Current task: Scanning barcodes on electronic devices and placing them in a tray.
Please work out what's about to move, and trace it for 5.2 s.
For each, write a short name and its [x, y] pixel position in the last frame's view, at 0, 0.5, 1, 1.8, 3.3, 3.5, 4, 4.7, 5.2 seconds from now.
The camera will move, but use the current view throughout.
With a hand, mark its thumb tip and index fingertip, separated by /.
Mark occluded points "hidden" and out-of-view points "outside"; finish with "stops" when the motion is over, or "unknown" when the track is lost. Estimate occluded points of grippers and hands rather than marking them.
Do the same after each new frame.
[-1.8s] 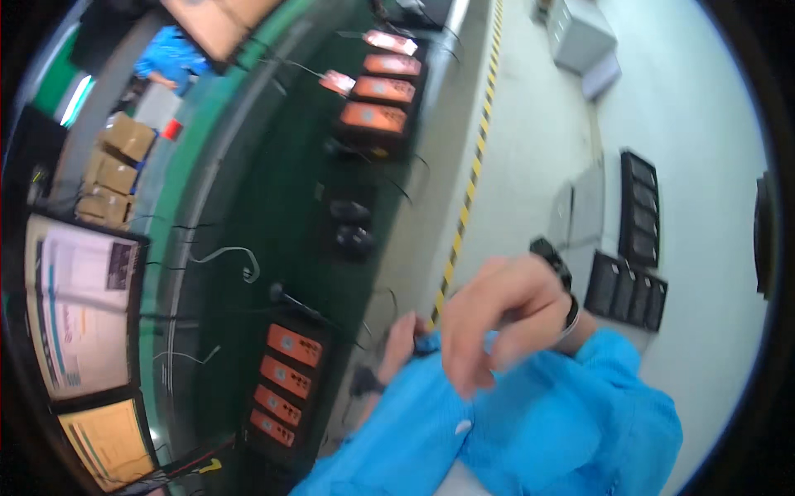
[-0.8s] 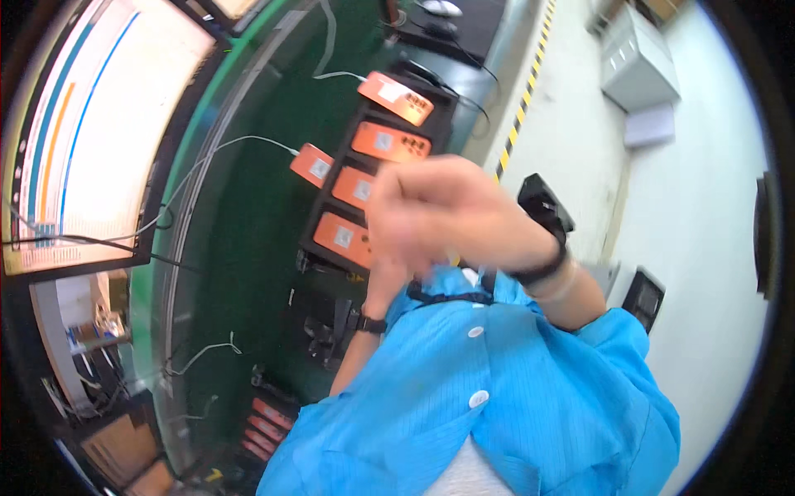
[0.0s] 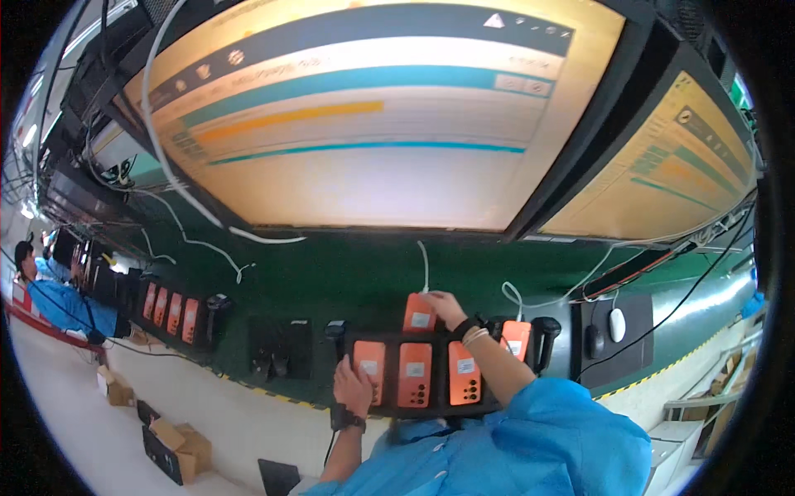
orange smartphone: [420, 314] [418, 302] [419, 306] [418, 309] [387, 328] [372, 341] [385, 372] [406, 395] [403, 399]
orange smartphone: [514, 340] [514, 340] [514, 340] [514, 340] [514, 340] [514, 340] [514, 340] [514, 340] [506, 364]
white USB cable: [425, 263] [396, 208] [417, 231] [413, 249] [328, 253] stops
left hand: [360, 368]/[345, 355] [358, 360]/[343, 349] [361, 361]/[346, 351] [413, 315]/[408, 304] [376, 319]/[374, 306] [359, 332]/[358, 319] [372, 363]/[372, 353] [393, 388]/[391, 377] [392, 391]/[391, 379]
right hand: [421, 292]/[418, 295] [422, 279]/[417, 292] [421, 283]/[421, 288] [420, 291]/[427, 280] [428, 340]/[429, 329] [435, 345]/[433, 328] [518, 327]/[519, 331] [505, 334]/[502, 335] [506, 351]/[500, 335]

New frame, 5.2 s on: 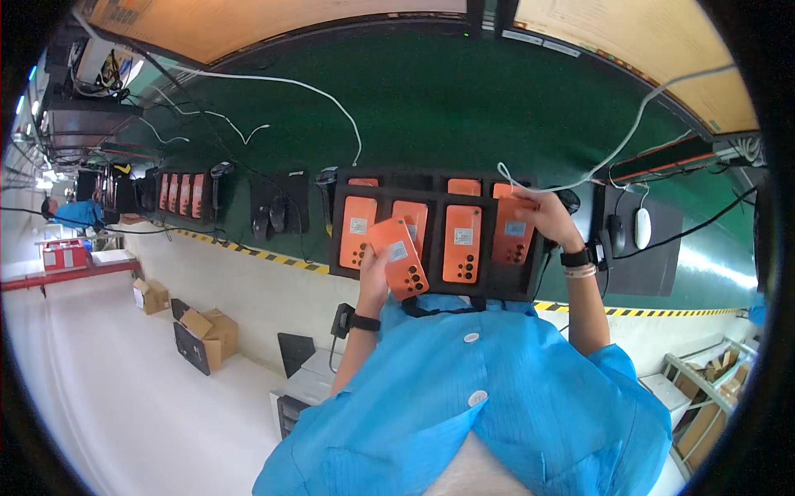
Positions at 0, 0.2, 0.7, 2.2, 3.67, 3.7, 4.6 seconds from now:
orange smartphone: [397, 258] [393, 253] [390, 254] [399, 207] [485, 241] [483, 242] [509, 240]
orange smartphone: [513, 232] [474, 168] [422, 161] [414, 186] stops
white USB cable: [609, 161] [597, 143] [610, 154] [610, 154] [610, 154] [610, 154] [591, 198]
left hand: [386, 247]/[387, 234] [379, 244]/[381, 232] [377, 243]/[379, 227] [384, 190]/[392, 176] [493, 232]/[491, 216] [490, 235]/[488, 219] [519, 247]/[511, 229]
right hand: [515, 216]/[511, 197] [489, 153]/[487, 135] [428, 141]/[426, 133] [575, 224]/[596, 219] [556, 219]/[565, 207] [554, 218]/[564, 206] [540, 217]/[530, 213]

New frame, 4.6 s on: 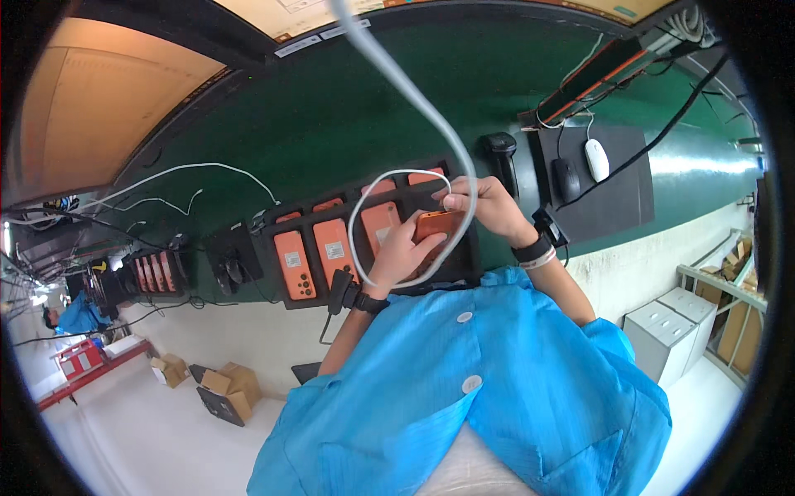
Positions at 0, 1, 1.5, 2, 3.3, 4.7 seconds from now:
white USB cable: [467, 174] [470, 54] stops
left hand: [443, 235]/[433, 218] [430, 199]/[416, 178] [403, 223]/[389, 202] stops
right hand: [446, 201]/[438, 199] [445, 216]/[440, 178] [555, 195]/[575, 172] [591, 161]/[606, 147] [596, 153]/[601, 141] [600, 155]/[602, 138]

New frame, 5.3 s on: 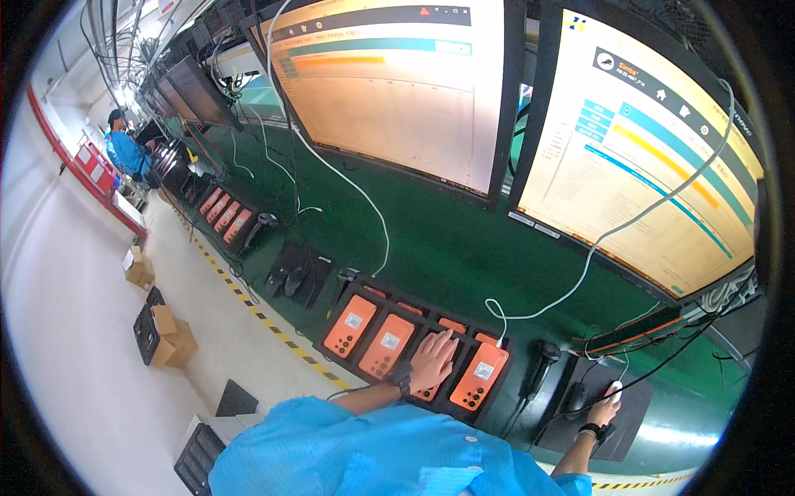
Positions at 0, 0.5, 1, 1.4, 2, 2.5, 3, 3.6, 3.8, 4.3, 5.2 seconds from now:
left hand: [452, 362]/[455, 339] [451, 363]/[455, 340] [451, 362]/[455, 339] [447, 362]/[451, 340] [457, 380]/[460, 372] [279, 350]/[275, 352] [226, 349]/[230, 354] [192, 280]/[194, 287] [199, 258]/[201, 260] [210, 209]/[211, 206] [212, 212]/[213, 211]
right hand: [608, 401]/[620, 387] [608, 400]/[619, 386] [608, 401]/[618, 386] [599, 401]/[613, 387] [546, 454]/[557, 454] [398, 397]/[404, 395] [237, 367]/[234, 364] [207, 257]/[211, 257] [243, 244]/[249, 239] [257, 248]/[269, 251] [261, 245]/[273, 248]

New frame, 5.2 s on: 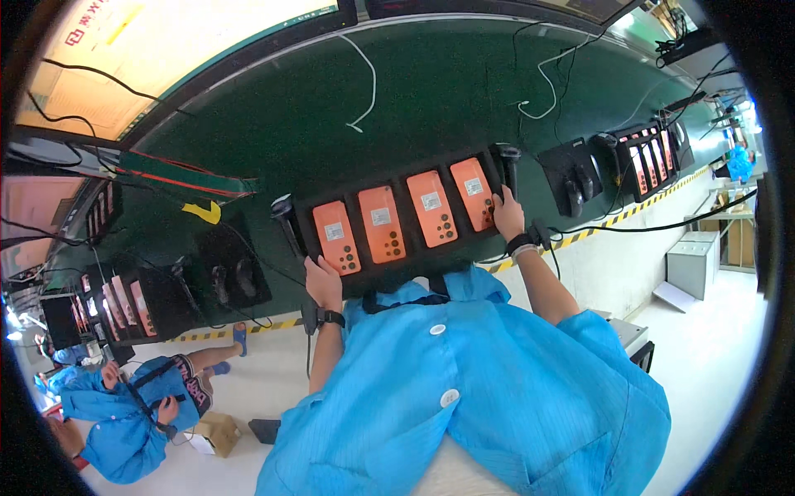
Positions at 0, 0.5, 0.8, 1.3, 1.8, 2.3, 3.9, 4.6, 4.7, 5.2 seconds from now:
black handheld barcode scanner: [665, 132] [665, 132] [665, 132] [665, 132] [665, 132] [665, 132] [665, 132] [662, 128] [658, 132] [671, 161]
white USB cable: [668, 98] [668, 98] [668, 98] [668, 98] [668, 98] [668, 98] [669, 104] [674, 122] [682, 128] [710, 175]
left hand: [320, 256]/[307, 256] [318, 251]/[314, 258] [315, 250]/[312, 260] [305, 261]/[301, 267] [306, 243]/[297, 240] [419, 310]/[408, 297] [653, 184]/[648, 182] [648, 160]/[641, 136] stops
right hand: [495, 195]/[503, 185] [493, 185]/[496, 184] [496, 179]/[501, 187] [485, 187]/[489, 192] [480, 203]/[493, 192] [623, 377]/[622, 362] [648, 130]/[648, 134] [661, 134]/[663, 136] [656, 141]/[662, 142] [672, 181]/[673, 171]

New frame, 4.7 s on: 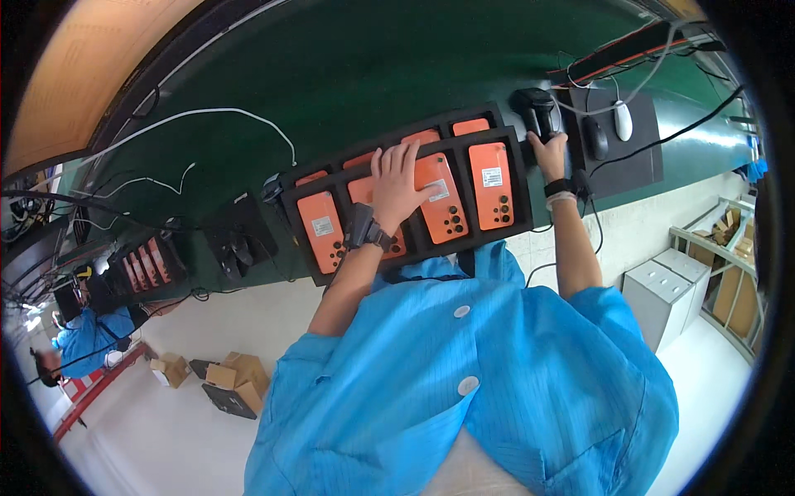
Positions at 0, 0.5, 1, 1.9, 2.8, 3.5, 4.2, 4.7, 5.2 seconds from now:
orange smartphone: [441, 198] [441, 198] [441, 198] [441, 201] [434, 209] [420, 177] stops
black handheld barcode scanner: [537, 114] [477, 200] [502, 183] [531, 130] [531, 130] [531, 130] hidden hidden hidden
white USB cable: [609, 108] [589, 277] [617, 182] [535, 64] [534, 128] [468, 44] [468, 44] [468, 44] hidden
left hand: [440, 187]/[414, 142] [438, 187]/[414, 144] [434, 183]/[408, 142] [427, 178]/[408, 168] [449, 205]/[440, 197] [367, 269]/[367, 264] [342, 343]/[346, 338] [274, 335]/[280, 333] [171, 302]/[170, 298]
right hand: [537, 131]/[558, 132] [489, 239]/[501, 216] [505, 208]/[512, 186] [515, 153]/[514, 153] [455, 198]/[454, 192] [406, 170]/[398, 157] [304, 343]/[302, 334] [226, 327]/[227, 318] [196, 274]/[199, 266]

